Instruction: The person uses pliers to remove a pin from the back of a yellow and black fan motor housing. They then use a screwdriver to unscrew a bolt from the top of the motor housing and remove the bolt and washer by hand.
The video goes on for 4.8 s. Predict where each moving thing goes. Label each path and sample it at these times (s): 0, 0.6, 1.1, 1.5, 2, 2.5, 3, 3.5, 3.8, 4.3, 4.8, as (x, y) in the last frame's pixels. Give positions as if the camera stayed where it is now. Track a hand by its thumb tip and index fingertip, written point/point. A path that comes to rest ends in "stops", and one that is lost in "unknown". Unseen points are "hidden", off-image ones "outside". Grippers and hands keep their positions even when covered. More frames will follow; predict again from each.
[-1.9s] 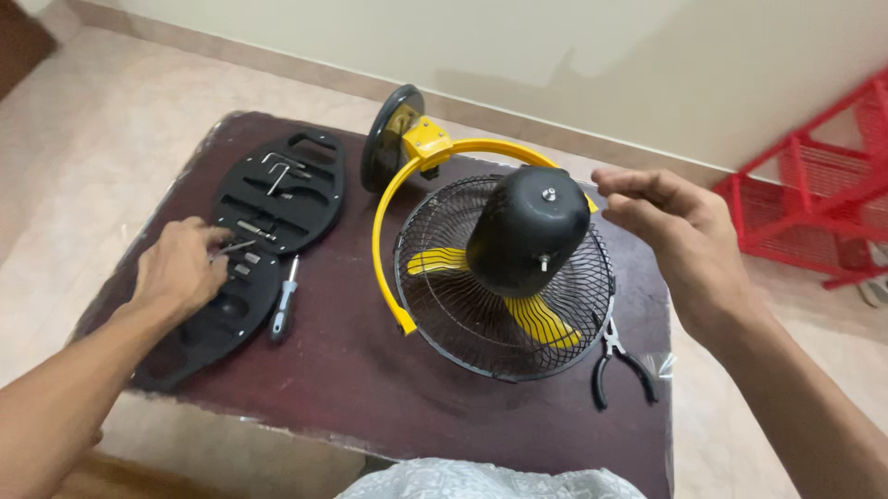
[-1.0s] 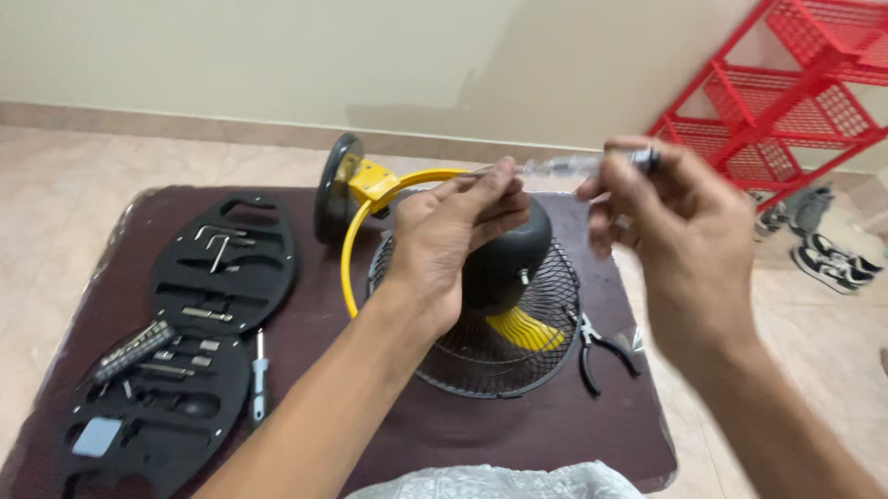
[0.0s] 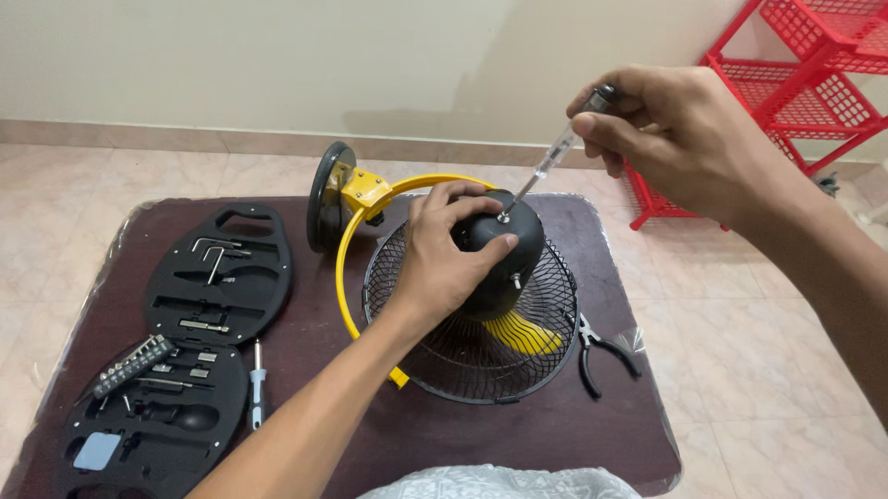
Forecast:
clear-handled tester screwdriver: (561, 147) (538, 145) (532, 142) (526, 139) (534, 147) (531, 143) (529, 144) (519, 137) (527, 146) (536, 147) (524, 147)
left hand: (512, 246)/(499, 214) (527, 190)/(522, 175) (523, 188)/(532, 183) (521, 187)/(530, 181) (518, 192)/(531, 189) (522, 189)/(534, 194) (520, 193)/(528, 198) stops
right hand: (579, 123)/(581, 123) (540, 122)/(557, 104) (533, 100)/(501, 105) (539, 104)/(512, 104) (545, 109)/(554, 101) (527, 115)/(523, 94) (546, 127)/(525, 91) (541, 127)/(533, 79) (536, 130)/(527, 96) (526, 126)/(510, 87) (525, 117)/(532, 100)

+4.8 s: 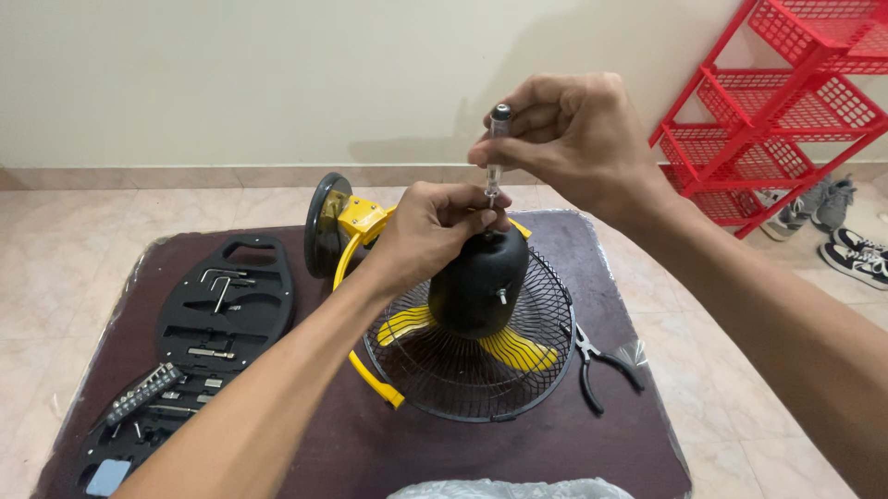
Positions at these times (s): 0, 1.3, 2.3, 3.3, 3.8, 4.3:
right hand: (490, 139)/(496, 124) (500, 147)/(497, 114) (499, 153)/(481, 112) (493, 147)/(490, 121) (498, 140)/(477, 106) (502, 142)/(482, 106)

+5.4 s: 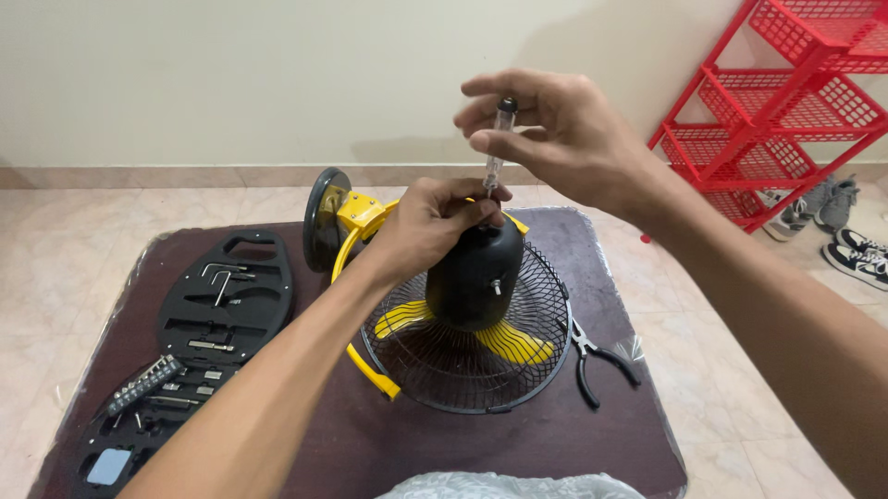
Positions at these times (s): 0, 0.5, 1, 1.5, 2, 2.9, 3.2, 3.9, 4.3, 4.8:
left hand: (491, 201)/(505, 198) (489, 201)/(502, 203) (486, 201)/(505, 198) (487, 207)/(506, 197) (482, 205)/(503, 197) (479, 207)/(503, 196) stops
right hand: (481, 132)/(471, 93) (482, 125)/(465, 101) (487, 123)/(473, 99) (490, 131)/(487, 104) (478, 136)/(464, 102) (483, 131)/(472, 112) (480, 126)/(474, 112) (487, 140)/(468, 104) (479, 138)/(470, 108) (481, 138)/(472, 101)

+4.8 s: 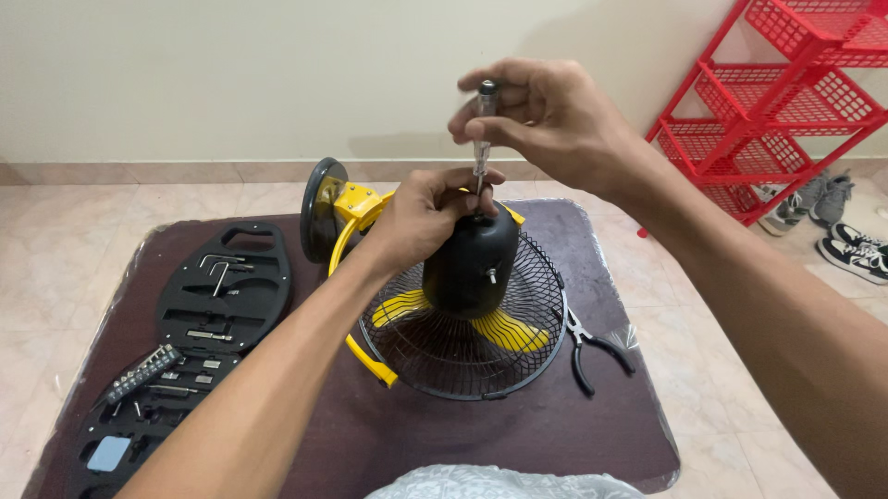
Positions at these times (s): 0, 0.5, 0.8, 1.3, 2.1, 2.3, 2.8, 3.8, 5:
clear-handled tester screwdriver: (481, 147) (480, 147) (391, 109) (201, 337) (222, 330) stops
left hand: (471, 199)/(499, 185) (474, 197)/(500, 184) (411, 184)/(425, 163) (224, 369)/(210, 360) (476, 279)/(477, 253) (489, 305)/(499, 234) (484, 310)/(497, 215) (487, 310)/(503, 212) (475, 308)/(504, 213)
right hand: (478, 127)/(469, 91) (476, 124)/(461, 94) (460, 142)/(467, 67) (466, 281)/(473, 204) (511, 290)/(501, 299) (510, 293)/(499, 298) (498, 289)/(497, 310) (502, 296)/(503, 300) (501, 291)/(496, 298)

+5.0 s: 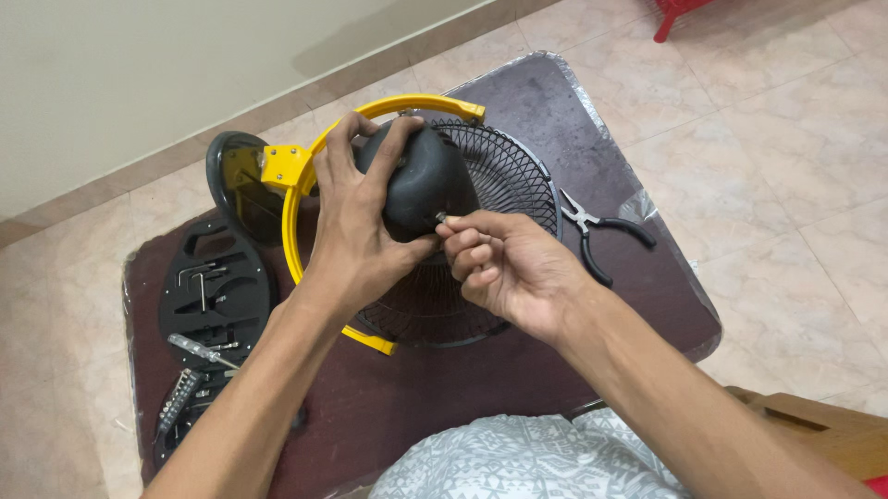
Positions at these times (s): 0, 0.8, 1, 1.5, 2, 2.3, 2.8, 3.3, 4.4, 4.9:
left hand: (435, 244)/(417, 121) (434, 239)/(413, 123) (431, 243)/(413, 126) (435, 247)/(412, 132) (435, 246)/(411, 130) (437, 244)/(412, 128) (433, 247)/(413, 128) (439, 235)/(428, 210) (442, 257)/(436, 212) (443, 251)/(436, 212)

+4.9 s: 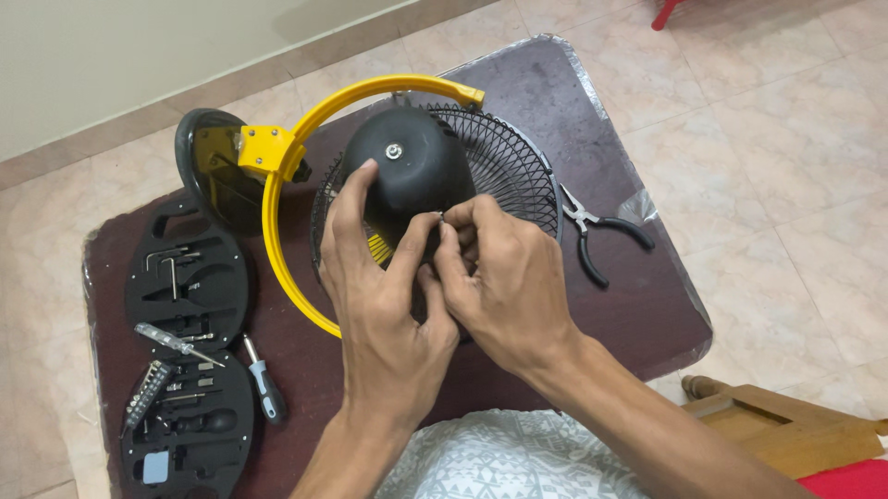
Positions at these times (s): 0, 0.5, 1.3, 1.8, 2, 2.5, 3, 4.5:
left hand: (439, 258)/(433, 216) (414, 266)/(429, 216) (413, 256)/(433, 221) (407, 259)/(422, 228) (404, 268)/(425, 229) (396, 259)/(404, 238) (391, 95)/(377, 92) (426, 103)/(408, 104)
right hand: (440, 233)/(455, 224) (441, 226)/(457, 223) (438, 232)/(451, 223) (440, 226)/(446, 226) (439, 224)/(445, 222) (440, 218)/(450, 222) (437, 215)/(442, 239) (440, 216)/(440, 230)

